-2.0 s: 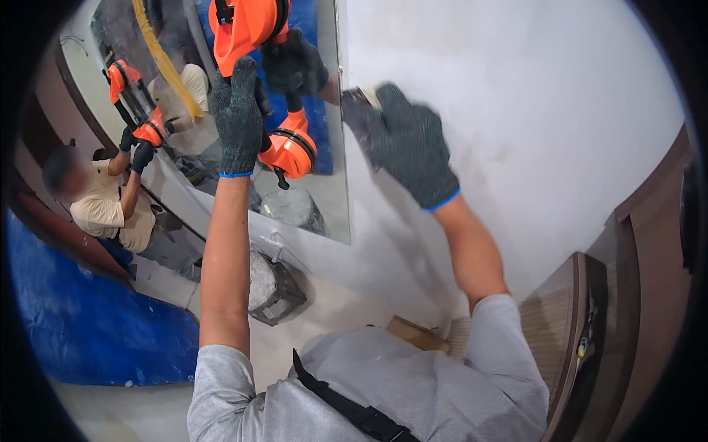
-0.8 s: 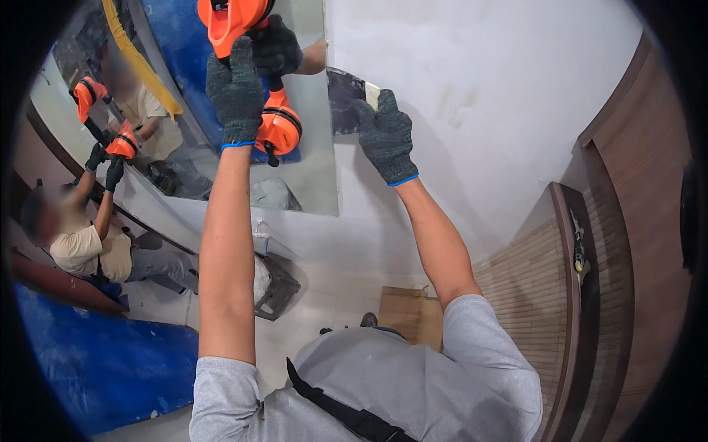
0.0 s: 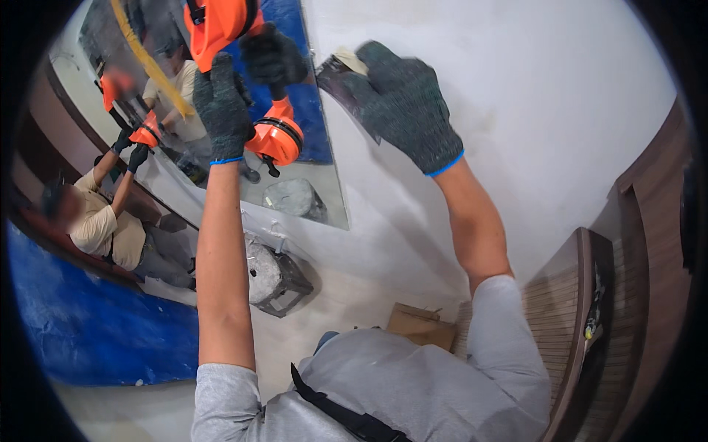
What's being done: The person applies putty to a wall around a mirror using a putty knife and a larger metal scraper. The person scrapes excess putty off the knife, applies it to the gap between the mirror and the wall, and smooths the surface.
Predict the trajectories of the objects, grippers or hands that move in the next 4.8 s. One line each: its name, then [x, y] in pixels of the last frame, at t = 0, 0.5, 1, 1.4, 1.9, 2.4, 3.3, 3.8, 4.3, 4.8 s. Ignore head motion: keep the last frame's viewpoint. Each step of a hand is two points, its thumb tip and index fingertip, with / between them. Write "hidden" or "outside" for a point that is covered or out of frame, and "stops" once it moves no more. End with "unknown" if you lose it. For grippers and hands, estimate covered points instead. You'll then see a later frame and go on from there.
flat metal scraper with cream grip: [345, 86] [354, 135] [352, 131] [357, 125] [310, 108] [363, 115] [361, 116] [394, 166] [400, 224] [382, 256]
left hand: [222, 58]/[232, 73] [220, 60]/[229, 71] [220, 61]/[229, 77] [224, 62]/[233, 80] [225, 60]/[238, 75] [236, 73]/[229, 62] [228, 60]/[238, 70] [226, 70]/[218, 68] [355, 195]/[364, 184] [334, 220]/[341, 207]
right hand: [349, 84]/[358, 64] [365, 149]/[359, 131] [368, 146]/[352, 123] [377, 139]/[363, 124] [321, 132]/[307, 108] [375, 110]/[390, 99] [373, 122]/[379, 104] [399, 180]/[396, 175] [404, 238]/[407, 228] [387, 269]/[402, 250]

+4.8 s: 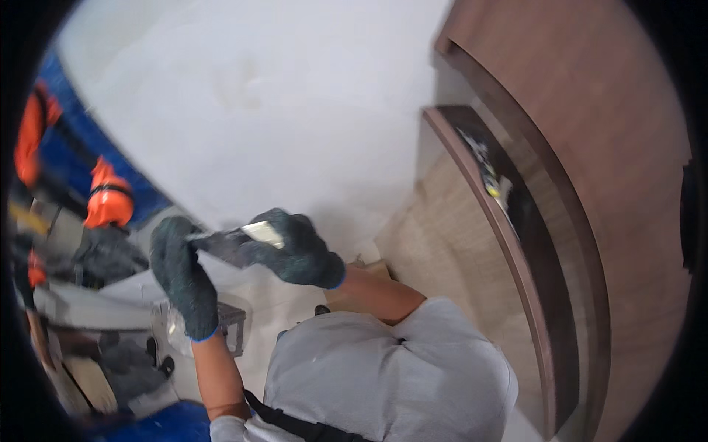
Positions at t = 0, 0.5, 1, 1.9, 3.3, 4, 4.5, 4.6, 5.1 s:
flat metal scraper with cream grip: [236, 244] [282, 248] [278, 239] [270, 244] [246, 123] [257, 144] [269, 144] [270, 141] [273, 128]
left hand: [179, 239]/[180, 224] [248, 247]/[252, 239] [230, 241]/[243, 231] [226, 229]/[234, 221] [238, 101]/[228, 102] [243, 100]/[246, 104] [255, 102]/[266, 107] [247, 101]/[261, 101] [258, 105]/[263, 103]
right hand: [246, 253]/[247, 228] [290, 247]/[291, 235] [290, 236]/[289, 225] [281, 248]/[281, 235] [255, 108]/[248, 86] [260, 117]/[246, 80] [268, 116]/[250, 82] [265, 117]/[247, 81] [273, 109]/[266, 83]

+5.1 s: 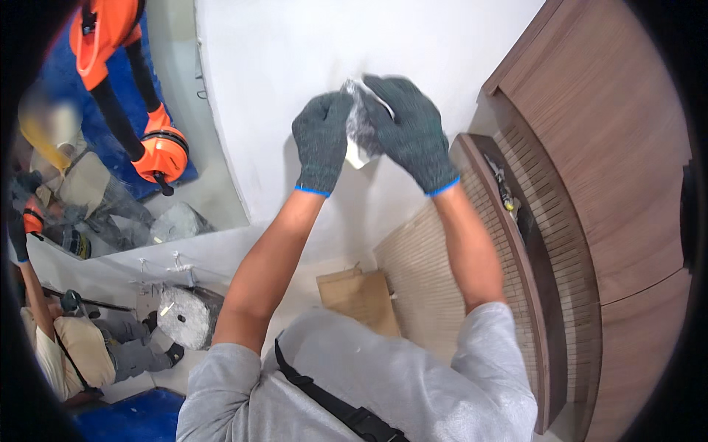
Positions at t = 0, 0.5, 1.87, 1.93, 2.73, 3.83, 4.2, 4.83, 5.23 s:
flat metal scraper with cream grip: [360, 122] [350, 163] [330, 29] stops
putty knife with yellow-tipped handle: [501, 187] [499, 173] [399, 80] [389, 72] [403, 48] [420, 75] [406, 54] [403, 54] [379, 45]
left hand: [344, 100]/[344, 99] [326, 136]/[326, 129] [324, 7]/outside [324, 7]/outside [326, 8]/outside stops
right hand: [374, 106]/[370, 83] [495, 189]/[503, 192] [379, 114]/[394, 106] [376, 100]/[391, 90] [384, 74]/[395, 65] [390, 75]/[402, 72] [387, 71]/[400, 67] [384, 71]/[397, 72] [377, 69]/[390, 70]

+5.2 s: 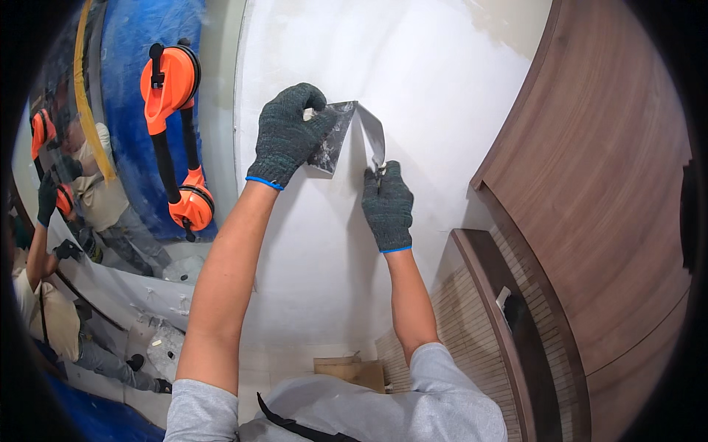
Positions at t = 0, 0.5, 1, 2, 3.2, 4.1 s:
flat metal scraper with cream grip: [331, 137] [331, 136] [328, 137] [317, 134] [318, 230] [327, 105]
putty knife with yellow-tipped handle: [375, 149] [408, 156] [382, 143] [398, 146] [409, 217] [411, 181]
left hand: [329, 113]/[318, 106] [330, 113]/[319, 106] [326, 115]/[317, 108] [315, 120]/[306, 108] [300, 219]/[297, 206] [308, 136]/[331, 103]
right hand: [373, 170]/[384, 171] [380, 171]/[392, 170] [371, 178]/[384, 176] [377, 186]/[390, 180] [343, 243]/[352, 241] [380, 217]/[386, 210]

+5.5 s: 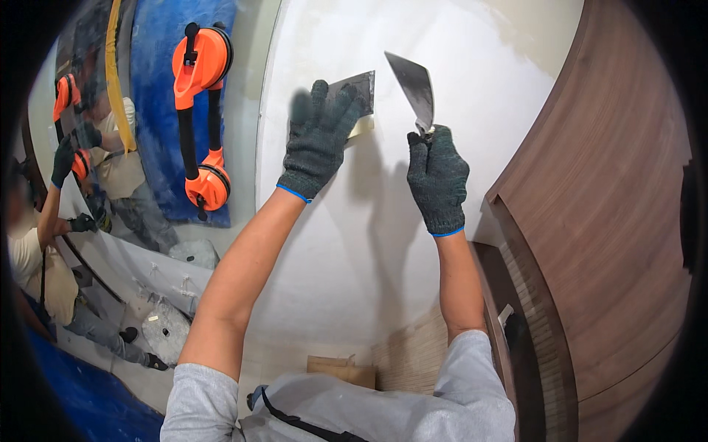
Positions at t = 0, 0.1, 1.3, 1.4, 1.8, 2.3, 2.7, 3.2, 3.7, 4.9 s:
flat metal scraper with cream grip: [354, 99] [356, 99] [350, 101] [355, 101] [352, 99] [354, 103] [332, 140] [306, 209] [312, 271] [162, 372]
putty knife with yellow-tipped handle: [419, 105] [414, 107] [411, 109] [406, 109] [394, 109] [398, 113] [462, 140] [404, 145] [387, 202] [134, 343]
left hand: [337, 130]/[359, 101] [336, 131]/[359, 101] [331, 133]/[356, 100] [331, 133]/[357, 99] [328, 133]/[356, 101] [326, 131]/[353, 99] [304, 172]/[329, 133] [293, 239]/[293, 205] [296, 280]/[301, 263] [173, 373]/[169, 365]
right hand: [413, 139]/[424, 137] [408, 139]/[419, 135] [405, 142]/[415, 142] [403, 140]/[414, 139] [397, 144]/[409, 146] [394, 146]/[406, 149] [416, 166]/[418, 169] [363, 183]/[360, 181] [348, 243]/[351, 247] [152, 361]/[158, 368]

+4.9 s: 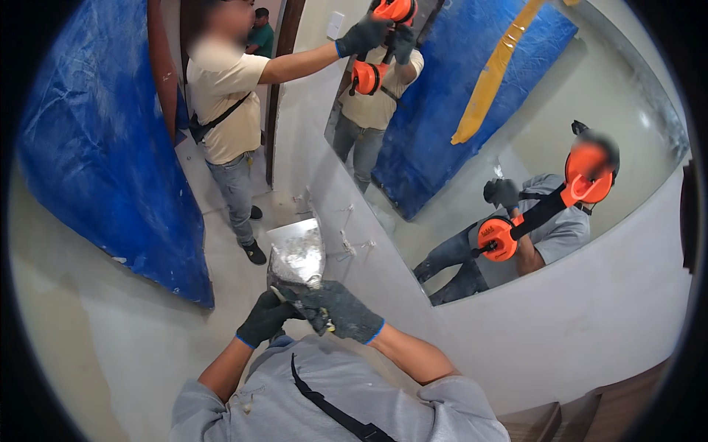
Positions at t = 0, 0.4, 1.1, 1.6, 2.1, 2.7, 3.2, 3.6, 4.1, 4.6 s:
flat metal scraper with cream grip: [285, 294] [284, 278] [299, 281] [289, 263] [288, 274] [289, 279] [285, 272] [288, 277] [326, 293] [507, 423]
putty knife with yellow-tipped handle: [301, 265] [299, 218] [321, 246] [320, 201] [323, 164] [317, 164] [312, 159] [323, 183] [385, 282] outside
left hand: [296, 305]/[299, 296] [275, 279]/[280, 268] [286, 285]/[288, 275] [280, 265]/[284, 255] [281, 275]/[283, 265] [283, 281]/[286, 272] [279, 275]/[281, 263] [278, 276]/[282, 267] [324, 280]/[327, 281] [376, 321]/[379, 322]
right hand: [304, 295]/[303, 303] [295, 250]/[298, 258] [323, 264]/[321, 272] [317, 220]/[312, 228] [317, 170]/[312, 174] [314, 169]/[308, 174] [308, 168]/[304, 173] [323, 213]/[318, 217] [354, 296]/[355, 298] outside

